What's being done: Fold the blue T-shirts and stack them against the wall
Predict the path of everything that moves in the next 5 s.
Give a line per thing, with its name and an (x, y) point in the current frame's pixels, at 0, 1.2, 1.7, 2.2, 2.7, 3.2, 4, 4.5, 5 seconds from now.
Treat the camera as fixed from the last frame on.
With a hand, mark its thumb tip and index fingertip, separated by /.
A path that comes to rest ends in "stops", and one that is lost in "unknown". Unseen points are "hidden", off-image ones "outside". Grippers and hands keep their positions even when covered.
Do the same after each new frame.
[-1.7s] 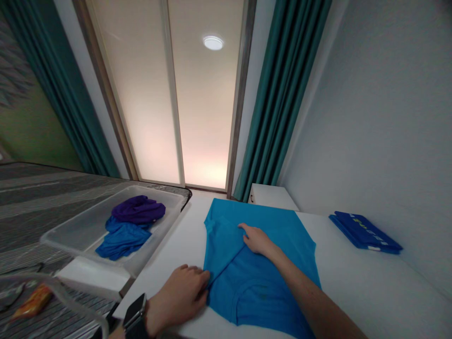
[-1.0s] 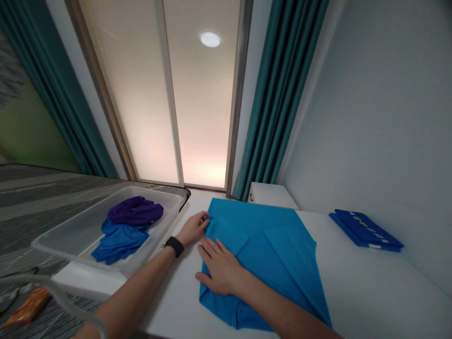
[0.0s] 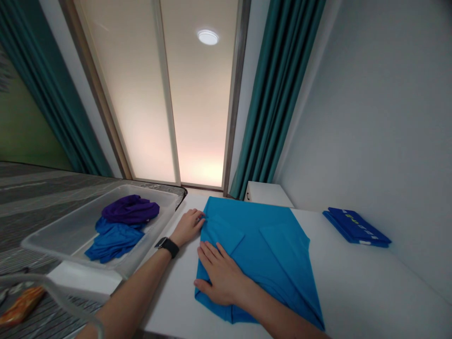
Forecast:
left hand: (204, 219)/(205, 218) (217, 213)/(217, 215) (213, 212)/(214, 209) (216, 222)/(219, 213) (237, 264)/(239, 241) (218, 275)/(216, 272) (198, 293)/(201, 297) (208, 251)/(214, 240) (218, 274)/(222, 246)
right hand: (194, 283)/(197, 249) (263, 229)/(260, 222) (261, 232)/(259, 223) (261, 232)/(257, 222) (257, 234)/(256, 223) (257, 223)/(252, 223) (240, 225)/(240, 227) (250, 226)/(246, 222) (224, 244)/(228, 228)

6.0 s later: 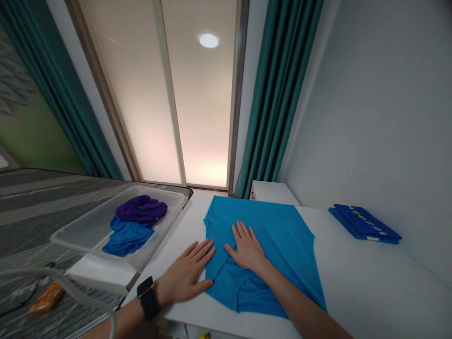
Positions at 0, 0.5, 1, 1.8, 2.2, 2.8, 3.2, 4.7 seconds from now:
left hand: (212, 284)/(219, 249) (197, 223)/(202, 220) (203, 221)/(205, 220) (206, 216)/(205, 218) (205, 214)/(208, 212) (210, 225)/(214, 217) (212, 226)/(215, 213) (236, 279)/(243, 249)

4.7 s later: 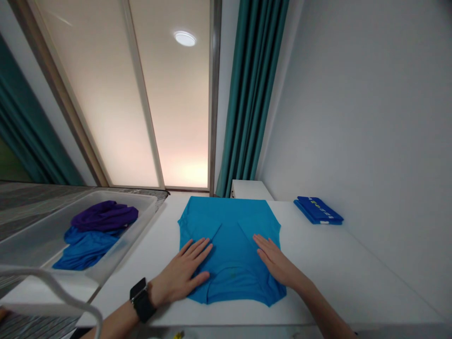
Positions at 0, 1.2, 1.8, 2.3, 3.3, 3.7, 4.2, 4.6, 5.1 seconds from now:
left hand: (207, 274)/(215, 245) (193, 251)/(196, 250) (185, 283)/(180, 282) (181, 282)/(179, 285) (183, 287)/(189, 284) (183, 286)/(183, 287) (181, 285)/(182, 290) (182, 284)/(181, 293) (194, 268)/(200, 245)
right hand: (256, 250)/(251, 237) (257, 254)/(248, 244) (223, 221)/(222, 222) (219, 220)/(218, 221) (221, 220)/(218, 216) (236, 211)/(232, 212) (222, 219)/(222, 221) (225, 221)/(222, 218) (199, 240)/(206, 224)

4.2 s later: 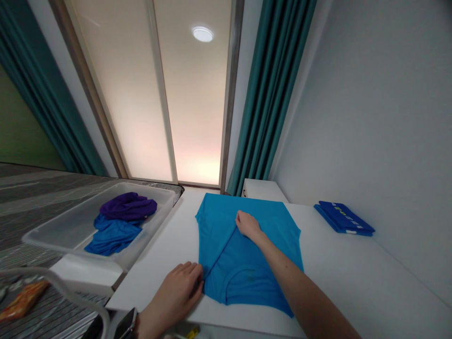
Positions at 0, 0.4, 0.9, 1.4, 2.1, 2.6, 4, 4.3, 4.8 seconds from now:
light blue T-shirt: (249, 246) (249, 245) (249, 245) (250, 245) (251, 244) (248, 245) (246, 258) (247, 260) (248, 261)
left hand: (199, 281)/(200, 286) (201, 281)/(200, 289) (211, 266)/(218, 243) (209, 249)/(212, 230) (206, 241)/(206, 220) (233, 276)/(237, 245) (221, 263)/(228, 238) (221, 271)/(228, 244) (221, 277)/(228, 250)
right hand: (238, 218)/(237, 220) (240, 220)/(237, 217) (216, 237)/(222, 222) unknown

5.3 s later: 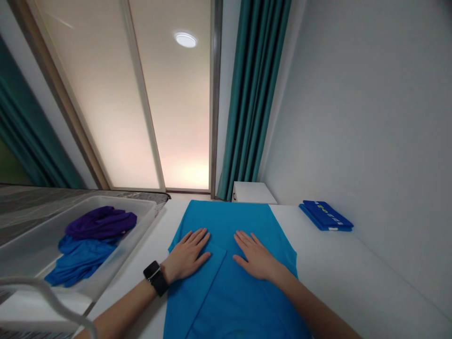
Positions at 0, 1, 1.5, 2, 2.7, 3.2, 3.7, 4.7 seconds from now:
light blue T-shirt: (232, 266) (232, 249) (233, 251) (233, 247) stops
left hand: (210, 255)/(212, 235) (192, 202)/(192, 200) (194, 199)/(192, 202) (208, 200)/(206, 203) (217, 223)/(215, 225) stops
right hand: (232, 257)/(234, 236) (230, 243)/(230, 227) (230, 243)/(229, 227) (230, 242)/(230, 227) (230, 242)/(230, 227) (252, 215)/(248, 211) (267, 205)/(262, 204) (252, 231)/(247, 233)

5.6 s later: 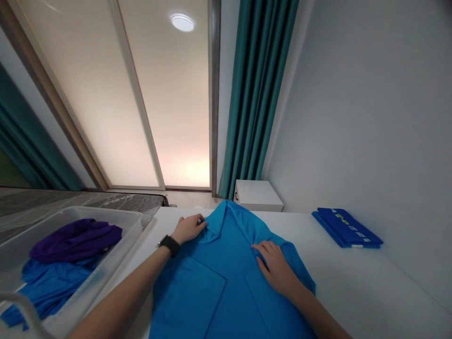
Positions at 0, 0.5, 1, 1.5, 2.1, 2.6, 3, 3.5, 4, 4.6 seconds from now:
light blue T-shirt: (234, 272) (232, 272) (234, 274) (233, 268) (232, 255) (233, 261) (233, 267) (232, 278) stops
left hand: (206, 223)/(204, 224) (214, 222)/(211, 222) (214, 226)/(215, 217) (194, 197)/(198, 192) (187, 180)/(187, 179) (189, 196)/(187, 196) (184, 198)/(183, 200) (175, 228)/(176, 232) (179, 229)/(176, 231) (176, 234)/(176, 235)
right hand: (258, 257)/(249, 248) (261, 253)/(253, 248) (272, 237)/(271, 233) (278, 208)/(275, 202) (278, 187)/(276, 186) (273, 201)/(271, 200) (283, 207)/(278, 203) (294, 233)/(286, 236) (291, 238)/(284, 234) (288, 239)/(283, 235)

